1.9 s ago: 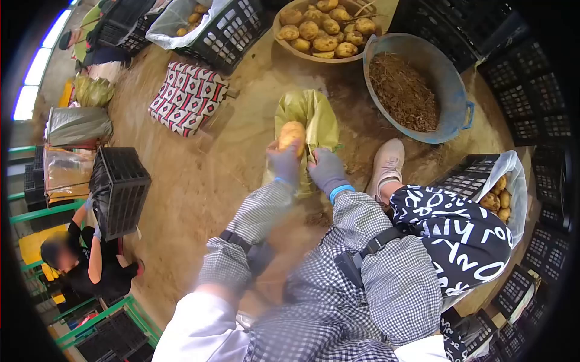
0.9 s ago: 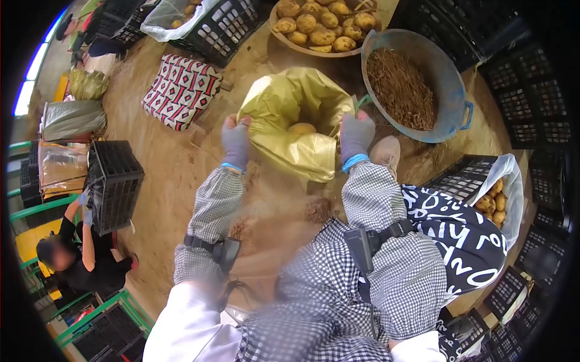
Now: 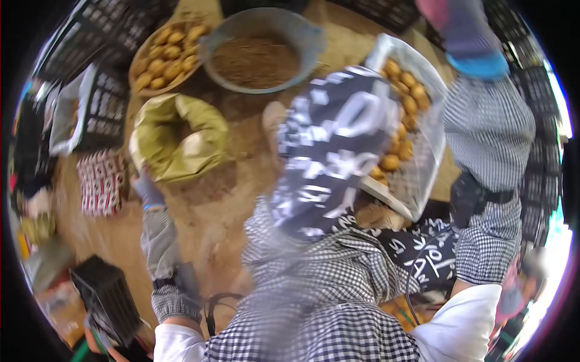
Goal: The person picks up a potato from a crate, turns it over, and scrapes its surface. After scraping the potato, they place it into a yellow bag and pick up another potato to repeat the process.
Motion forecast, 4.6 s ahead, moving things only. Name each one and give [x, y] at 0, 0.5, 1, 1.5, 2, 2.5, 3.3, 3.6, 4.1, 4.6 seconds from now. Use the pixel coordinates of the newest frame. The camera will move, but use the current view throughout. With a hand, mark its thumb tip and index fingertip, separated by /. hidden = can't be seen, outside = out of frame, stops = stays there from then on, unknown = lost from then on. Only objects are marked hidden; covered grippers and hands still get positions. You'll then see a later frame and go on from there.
small knife with green cord: [283, 40] [461, 176] [440, 206] [460, 179] hidden hidden hidden hidden hidden hidden
round yellow potato: hidden hidden hidden [436, 176] [435, 178] [435, 186] [430, 186] [430, 189] [429, 191] [434, 183]
left hand: [144, 162]/[143, 166] [445, 108]/[440, 99] [392, 166]/[391, 150] [432, 189]/[440, 163] [441, 189]/[439, 170] [432, 185]/[434, 178] [428, 173]/[426, 168] [432, 173]/[431, 173] [434, 181]/[432, 180] [441, 196]/[431, 168]

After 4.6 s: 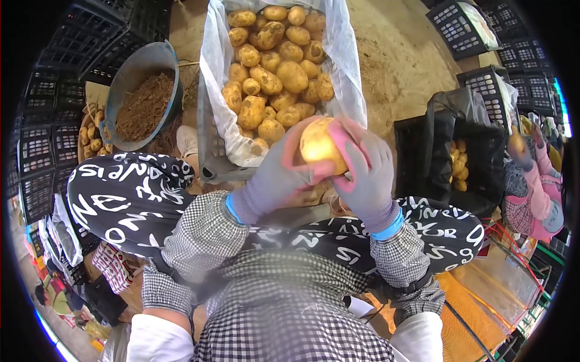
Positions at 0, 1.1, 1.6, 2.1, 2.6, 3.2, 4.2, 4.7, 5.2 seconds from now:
small knife with green cord: hidden hidden [368, 111] [448, 168] [430, 115] hidden hidden hidden [315, 176]
round yellow potato: [322, 145] [330, 160] [346, 150] [465, 168] hidden hidden hidden hidden hidden
oblong dirt-spotted potato: hidden hidden hidden hidden [338, 89] [342, 148] [311, 137] [313, 140] [313, 133]
left hand: [333, 169]/[317, 117] [331, 194]/[330, 127] [331, 165]/[338, 127] [313, 99]/[311, 71] [346, 105]/[343, 74] [348, 169]/[339, 122] [318, 137]/[308, 114] [306, 128]/[303, 116] [299, 121]/[306, 107]
right hand: [337, 160]/[336, 125] [349, 154]/[345, 130] [336, 165]/[357, 126] [474, 166]/[469, 160] [430, 128]/[422, 116] [348, 140]/[341, 130] [304, 156]/[328, 120] [300, 159]/[313, 123] [308, 153]/[302, 130]

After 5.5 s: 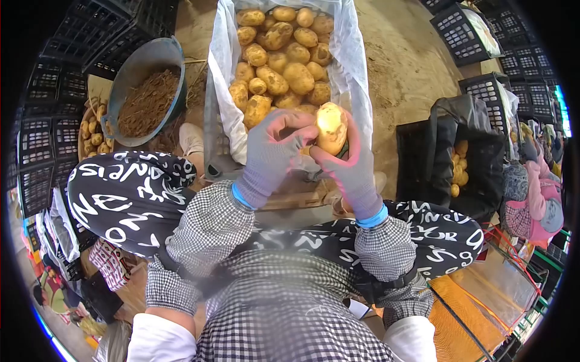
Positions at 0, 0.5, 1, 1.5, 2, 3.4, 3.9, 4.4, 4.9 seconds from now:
small knife with green cord: [329, 172] [337, 163] [344, 154] [342, 158] [374, 148] [482, 132] [511, 182] [533, 260] [431, 105]
oblong dirt-spotted potato: [331, 129] [316, 132] [325, 132] [323, 141] [386, 115] [485, 162] hidden hidden hidden
small yellow potato: [257, 86] [257, 86] [257, 86] [257, 86] hidden [411, 139] hidden hidden hidden
rough blemished potato: hidden hidden hidden hidden hidden hidden hidden [421, 139] [403, 147]
left hand: [315, 134]/[312, 122] [323, 142]/[320, 106] [326, 154]/[322, 108] [319, 139]/[322, 115] [265, 76]/[256, 66] [300, 137]/[308, 112] [338, 115]/[343, 101] [392, 174]/[427, 102] [390, 144]/[408, 107]
right hand: [315, 148]/[331, 111] [320, 152]/[335, 111] [330, 151]/[342, 114] [333, 154]/[336, 119] [387, 128]/[384, 112] [501, 174]/[481, 136] unknown

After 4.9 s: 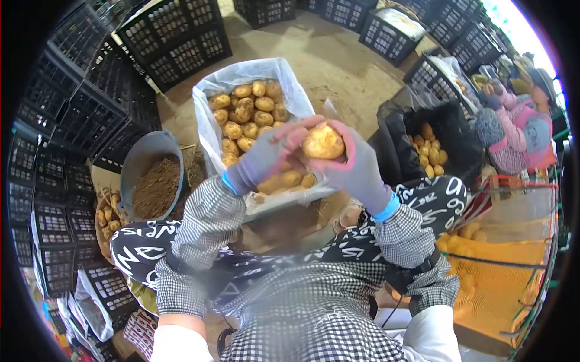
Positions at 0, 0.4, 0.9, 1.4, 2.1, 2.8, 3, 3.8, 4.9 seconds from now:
small knife with green cord: [330, 112] [521, 332] [475, 231] [379, 132] hidden hidden hidden hidden hidden
large smooth oval potato: hidden hidden hidden [305, 142] [296, 174] [288, 171] [286, 167] [286, 166] [282, 170]
left hand: [308, 143]/[317, 121] [277, 167]/[276, 158] [299, 169]/[300, 164] [297, 143]/[303, 139] [286, 166]/[291, 159] [280, 167]/[277, 156] [287, 172]/[282, 154] [293, 187]/[276, 152] [277, 170]/[280, 163]

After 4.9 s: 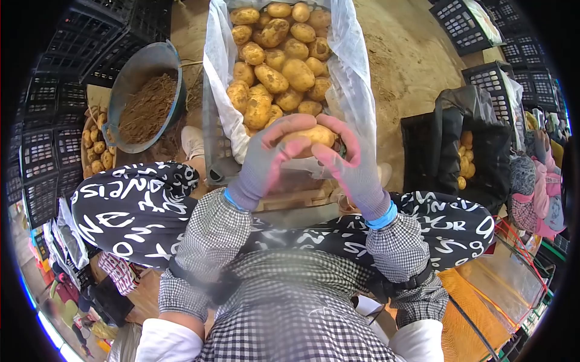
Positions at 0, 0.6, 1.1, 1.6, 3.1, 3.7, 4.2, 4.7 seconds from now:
small knife with green cord: hidden [332, 164] [338, 116] [347, 110] [449, 152] [439, 117] hidden hidden
large smooth oval potato: [309, 139] [307, 144] [308, 127] [309, 127] [462, 134] hidden hidden hidden
oval yellow potato: hidden hidden hidden hidden hidden [329, 128] [339, 135] [327, 134]
left hand: [303, 140]/[309, 125] [286, 121]/[294, 104] [305, 136]/[301, 111] [295, 122]/[308, 111] [302, 103]/[295, 89] [326, 120]/[330, 129] [339, 150]/[338, 111] [331, 154]/[329, 109]
right hand: [320, 146]/[317, 126] [344, 130]/[319, 126] [351, 141]/[352, 111] [360, 131]/[354, 103] [460, 139]/[463, 131] [445, 130]/[441, 113] [345, 163]/[354, 120] [335, 156]/[341, 114]

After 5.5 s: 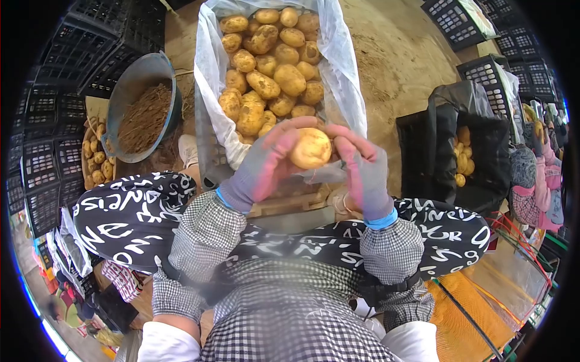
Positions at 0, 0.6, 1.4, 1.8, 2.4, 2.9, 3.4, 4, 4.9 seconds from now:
small knife with green cord: hidden [457, 162] hidden hidden hidden hidden [335, 114] [332, 131] [341, 157]
oval yellow potato: [310, 148] [465, 141] hidden hidden hidden hidden hidden hidden hidden
large speckled potato: hidden hidden [306, 133] [311, 148] [312, 149] [312, 144] [310, 147] [306, 141] [314, 142]
left hand: [292, 128]/[315, 122] [281, 134]/[288, 118] [305, 155]/[301, 116] [310, 154]/[308, 123] [312, 159]/[316, 127] [309, 161]/[308, 121] [312, 168]/[311, 120] [301, 148]/[305, 121] [305, 151]/[307, 120]
right hand: [326, 159]/[331, 122] [471, 151]/[467, 139] [324, 158]/[336, 122] [307, 173]/[321, 129] [310, 170]/[326, 124] [318, 165]/[330, 122] [344, 144]/[344, 117] [339, 154]/[334, 125] [314, 168]/[331, 121]

